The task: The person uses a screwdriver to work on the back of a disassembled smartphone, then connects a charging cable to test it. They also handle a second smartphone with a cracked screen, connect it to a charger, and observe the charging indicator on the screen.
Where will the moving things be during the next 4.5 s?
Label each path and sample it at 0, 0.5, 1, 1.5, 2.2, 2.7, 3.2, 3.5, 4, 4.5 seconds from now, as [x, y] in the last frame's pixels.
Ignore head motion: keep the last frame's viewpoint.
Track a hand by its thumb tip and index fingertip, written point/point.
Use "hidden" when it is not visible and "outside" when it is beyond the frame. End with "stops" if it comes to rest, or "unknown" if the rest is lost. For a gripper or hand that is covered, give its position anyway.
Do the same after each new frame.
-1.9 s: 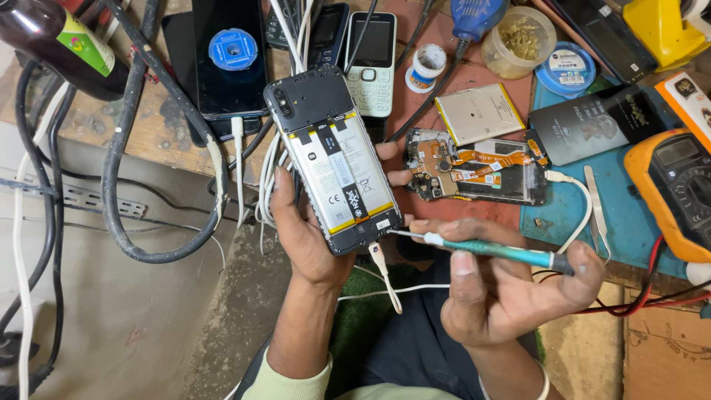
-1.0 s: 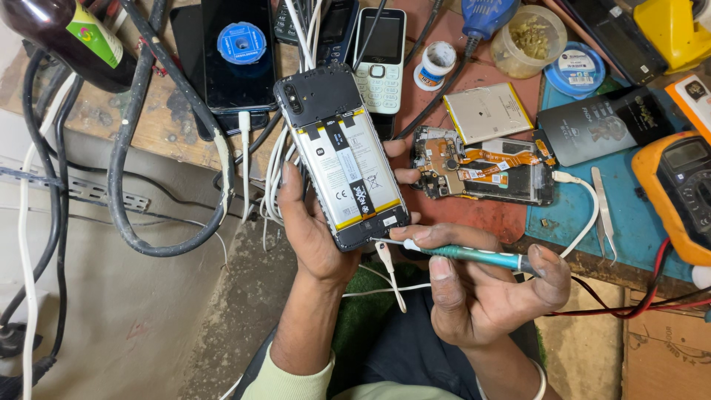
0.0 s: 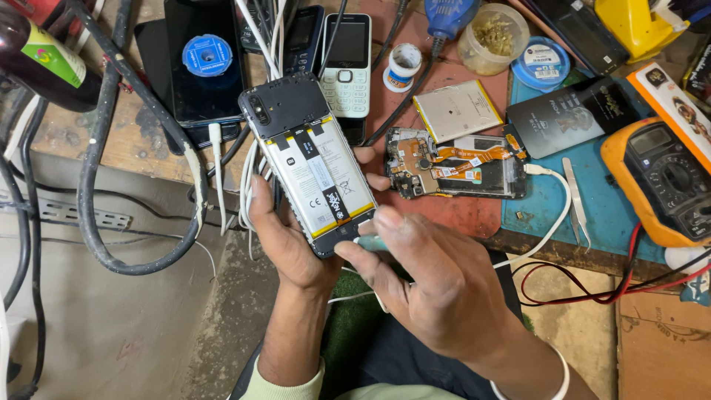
teal precision screwdriver: [375, 242] [374, 238] hidden hidden [671, 123] outside [472, 135] [457, 133] [470, 140] [571, 168]
off-white charging cable: [381, 302] hidden hidden hidden [377, 286] stops
right hand: [349, 258]/[375, 210] [353, 255]/[378, 210] [349, 253]/[379, 212] [350, 262]/[373, 225] [617, 130]/[652, 107] outside [458, 158]/[459, 119] [454, 153]/[446, 126] [469, 144]/[462, 119] [550, 184]/[548, 156]

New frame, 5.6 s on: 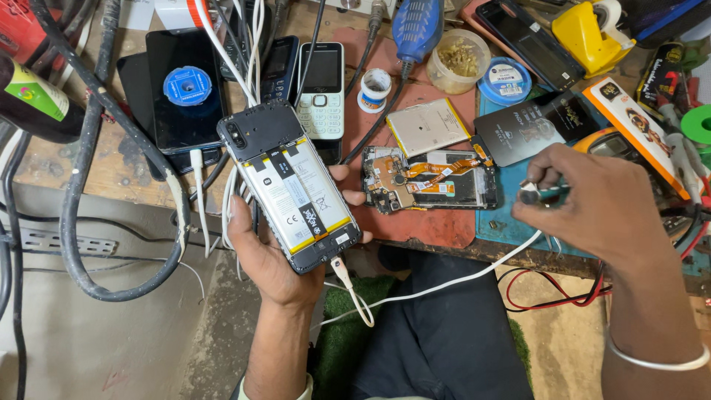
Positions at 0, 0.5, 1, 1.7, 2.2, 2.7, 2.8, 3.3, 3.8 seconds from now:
teal precision screwdriver: [544, 194] [424, 324] [672, 148] [592, 42] [617, 18] [626, 24] [641, 23] [644, 145] [527, 175]
black phone back cover: [529, 43] [529, 43] [529, 43] [536, 40] [543, 37] [542, 36] [548, 30] [529, 108] [430, 127]
right hand: [520, 202]/[540, 179] [404, 313]/[407, 274] [677, 134]/[672, 124] [549, 98]/[604, 62] [575, 64]/[615, 49] [581, 57]/[618, 49] [587, 54]/[622, 46] [579, 144]/[620, 151] [471, 173]/[508, 180]

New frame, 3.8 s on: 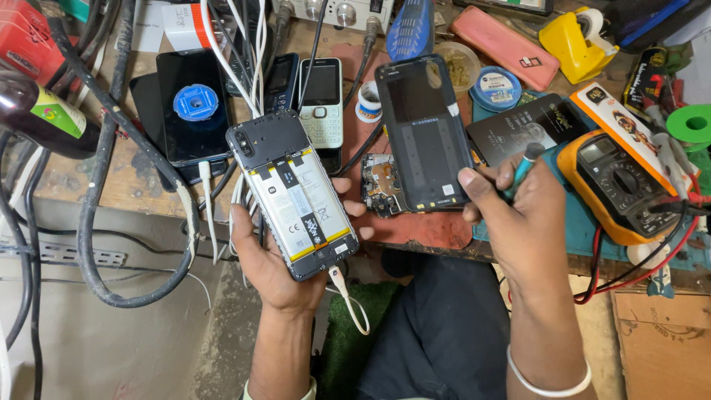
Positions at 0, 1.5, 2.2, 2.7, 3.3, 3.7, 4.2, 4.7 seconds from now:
black smartphone with removable back: [293, 196] [362, 211] [365, 212] [366, 213] [355, 215] [327, 219] [326, 209] [312, 206]
teal precision screwdriver: [520, 176] [459, 216] [459, 216] [460, 214] [477, 219] [568, 206] stops
black phone back cover: [425, 133] [321, 97] stops
off-white charging cable: [349, 306] [350, 315] [349, 317] [349, 318] [345, 318] [339, 329] [344, 311] [359, 310]
left hand: [230, 209]/[317, 167] [399, 254]/[330, 162] [403, 255]/[337, 161] [403, 256]/[337, 160] [389, 252]/[331, 161] [356, 246]/[309, 167] [373, 235]/[280, 164] [362, 237]/[274, 168]
right hand: [466, 176]/[502, 181] [408, 225]/[450, 207] [411, 223]/[451, 205] [412, 223]/[452, 204] [434, 215]/[457, 202] [549, 216]/[573, 183] [555, 209]/[577, 192] [372, 294]/[366, 271]

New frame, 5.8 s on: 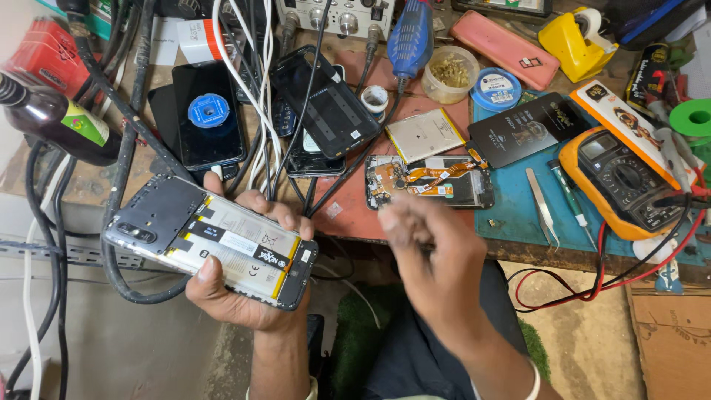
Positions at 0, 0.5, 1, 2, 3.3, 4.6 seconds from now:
black smartphone with removable back: [211, 241] [257, 227] [289, 232] [312, 221] [329, 243] [365, 250]
black phone back cover: [325, 103] [349, 102] [293, 227] [312, 222] [327, 237] [359, 246]
left hand: [204, 265]/[221, 186] [243, 238]/[273, 171] [232, 225]/[300, 160] [266, 214]/[328, 173] [281, 235]/[287, 211] [337, 263]/[346, 234]
right hand: [385, 216]/[396, 196] [401, 127]/[417, 98] [327, 307]/[338, 267] [328, 286]/[322, 235] [364, 272]/[372, 229] [388, 266]/[394, 227]

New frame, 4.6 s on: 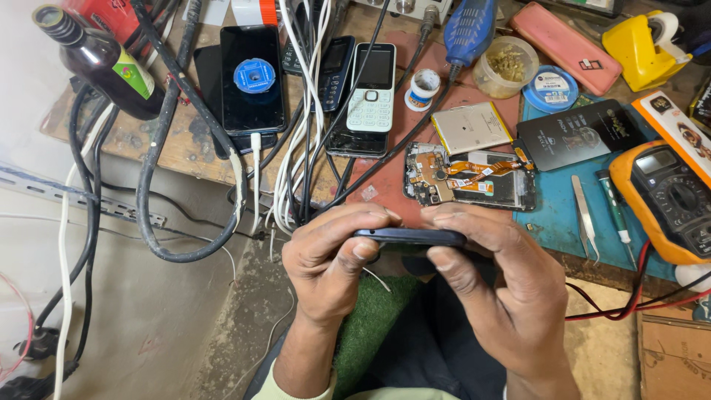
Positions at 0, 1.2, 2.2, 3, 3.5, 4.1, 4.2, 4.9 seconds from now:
black smartphone with removable back: [409, 239] [417, 258] [486, 296] [502, 308] [487, 302] [478, 307] [482, 300] [378, 208]
black phone back cover: [409, 233] [418, 254] [486, 294] [502, 305] [487, 299] [479, 304] [482, 297] hidden
left hand: [379, 248]/[387, 220] [368, 251]/[332, 189] [462, 303]/[467, 274] [479, 320]/[487, 285] [479, 317]/[485, 289] [440, 311]/[439, 277] [431, 301]/[427, 256] [361, 198]/[361, 157]
right hand: [431, 259]/[444, 219] [464, 293]/[476, 257] [522, 314]/[540, 279] [530, 326]/[552, 291] [516, 326]/[535, 286] [530, 336]/[551, 305] [538, 332]/[560, 300] [613, 60]/[608, 46]

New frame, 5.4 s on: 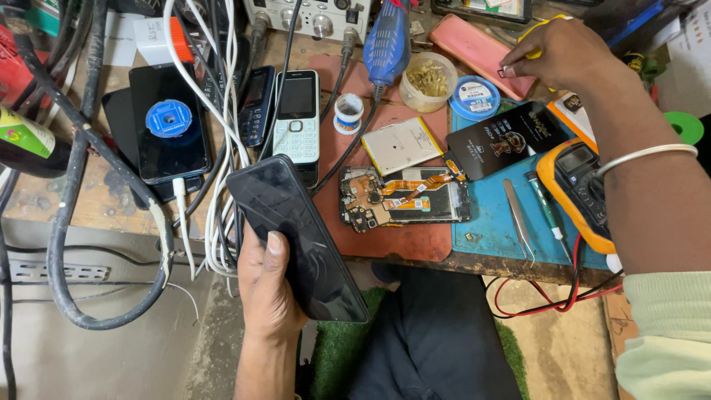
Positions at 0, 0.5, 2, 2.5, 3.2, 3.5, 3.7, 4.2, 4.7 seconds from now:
black smartphone with removable back: [299, 240] [297, 239] [310, 244] [331, 250] [361, 267] [363, 267] [367, 269] [368, 274] [355, 264]
small SIM card tray: [507, 72] [507, 75] [517, 74] [481, 97] [381, 276] [385, 276] [389, 276] [388, 285] [392, 287]
left hand: [275, 235]/[278, 191] [272, 231]/[278, 188] [291, 238]/[290, 192] [346, 251]/[316, 205] [390, 285]/[384, 272] [390, 287]/[383, 274] [394, 291]/[388, 277] [390, 296]/[386, 282] [385, 292]/[376, 275]
right hand: [515, 74]/[510, 63] [519, 76]/[515, 67] [524, 73]/[528, 61] [516, 64]/[534, 47] [417, 267]/[424, 242] [421, 270]/[428, 245] [416, 273]/[420, 250] [417, 274]/[421, 251] [413, 287]/[411, 250]

